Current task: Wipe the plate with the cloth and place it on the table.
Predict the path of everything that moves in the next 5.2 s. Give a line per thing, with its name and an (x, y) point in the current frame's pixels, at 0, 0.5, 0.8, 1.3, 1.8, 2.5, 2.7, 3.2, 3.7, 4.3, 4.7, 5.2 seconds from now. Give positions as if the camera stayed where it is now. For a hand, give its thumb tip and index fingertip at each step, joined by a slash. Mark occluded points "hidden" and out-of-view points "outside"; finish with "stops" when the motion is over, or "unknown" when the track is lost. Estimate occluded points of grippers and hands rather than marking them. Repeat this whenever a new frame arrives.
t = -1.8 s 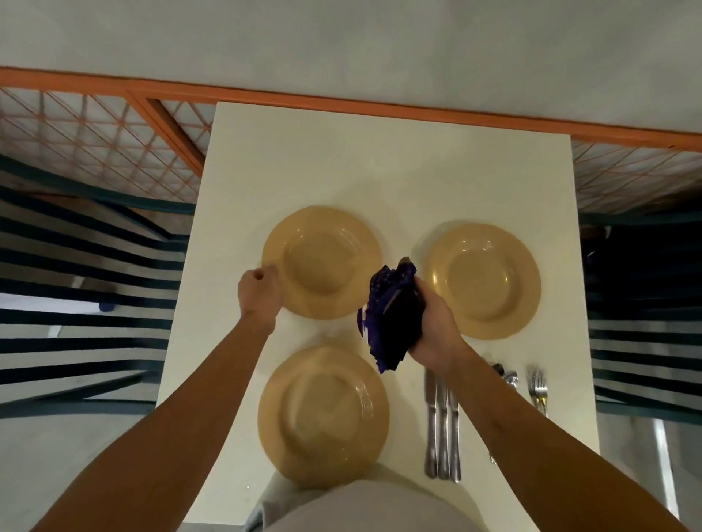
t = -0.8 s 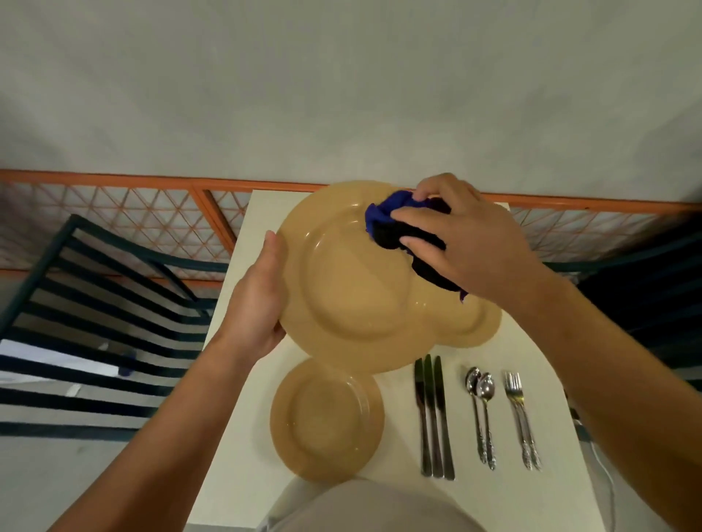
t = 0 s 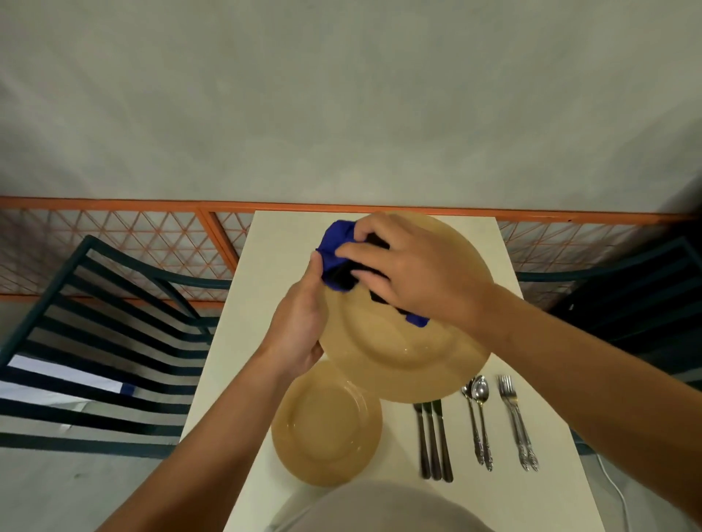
dark blue checked cloth: (356, 263) (399, 305) (338, 311) (380, 287) (395, 328) (378, 336) (375, 335) (325, 336) (358, 298) (341, 346) (350, 429) (386, 399)
tan round plate: (404, 307) (351, 301) (378, 304) (378, 319) (361, 335) (371, 348) (362, 337) (381, 344) (377, 360) (348, 390) (327, 411) (343, 429)
left hand: (319, 252)/(358, 265) (283, 259)/(303, 268) (310, 272)/(340, 285) (304, 281)/(329, 292) (290, 300)/(314, 311) (296, 317)/(312, 321) (292, 310)/(318, 313) (320, 322)/(338, 325) (312, 322)/(335, 331) (294, 347)/(313, 356) (284, 375)/(293, 381) (300, 387)/(307, 382)
right hand: (362, 267)/(350, 249) (393, 305)/(397, 293) (332, 287)/(338, 262) (374, 265)/(377, 262) (383, 322)/(378, 316) (393, 287)/(373, 278) (380, 315)/(378, 295) (320, 336)/(316, 317) (358, 303)/(354, 291) (339, 353)/(336, 346) (352, 424)/(343, 418) (383, 388)/(376, 387)

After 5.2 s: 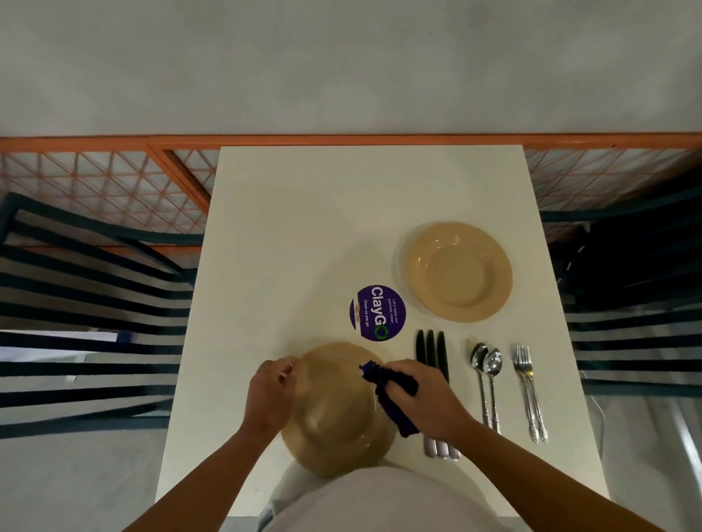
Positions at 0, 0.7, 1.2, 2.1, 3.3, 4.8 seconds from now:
dark blue checked cloth: (391, 393) (456, 307) (468, 314) (500, 263) (448, 281) (356, 440)
tan round plate: (457, 271) (457, 271) (456, 268) (392, 259) (374, 311) (373, 295)
left hand: (293, 371)/(301, 364) (389, 272)/(383, 266) (421, 266)/(422, 270) (307, 241)/(321, 235) (239, 259)/(293, 274) (188, 307)/(242, 297)
right hand: (387, 380)/(379, 378) (458, 292)/(452, 279) (474, 289)/(457, 295) (506, 268)/(512, 231) (453, 285)/(448, 264) (369, 465)/(365, 439)

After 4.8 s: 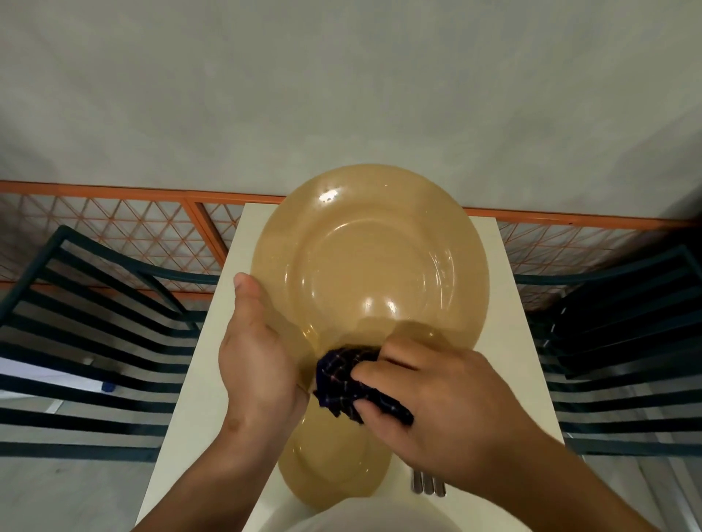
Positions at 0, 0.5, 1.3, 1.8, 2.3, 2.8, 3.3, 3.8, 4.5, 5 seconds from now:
dark blue checked cloth: (353, 384) (330, 372) (368, 304) (390, 321) (353, 301) (378, 301) (383, 319) (383, 365) (369, 332) (357, 439)
tan round plate: (370, 281) (381, 300) (396, 349) (374, 339) (391, 344) (386, 344) (364, 356) (346, 365) (342, 383) (337, 419)
left hand: (248, 274)/(283, 273) (262, 284)/(298, 285) (322, 299)/(344, 314) (296, 307)/(316, 314) (324, 303)/(348, 313) (325, 307)/(347, 318) (297, 319)/(324, 341) (284, 324)/(310, 342) (285, 335)/(305, 361) (290, 373)/(304, 381)
right hand: (363, 397)/(360, 388) (327, 378)/(325, 362) (371, 288)/(369, 280) (417, 283)/(394, 268) (353, 306)/(358, 290) (374, 299)/(378, 294) (380, 318)/(381, 308) (383, 377)/(380, 366) (372, 340)/(374, 331) (360, 450)/(348, 437)

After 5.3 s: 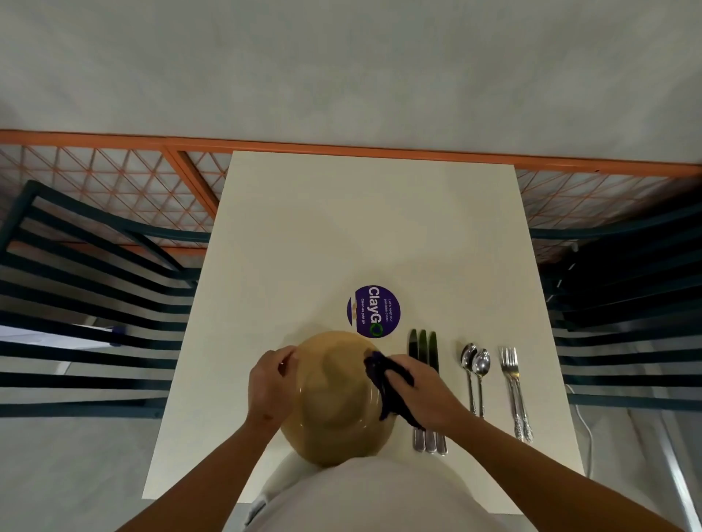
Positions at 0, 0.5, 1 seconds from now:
dark blue checked cloth: (391, 386) (364, 349) (384, 280)
left hand: (294, 357)/(299, 352) (355, 323)/(368, 338) (363, 271)/(366, 270)
right hand: (387, 370)/(378, 367) (386, 303)/(358, 311) (409, 284)/(396, 275)

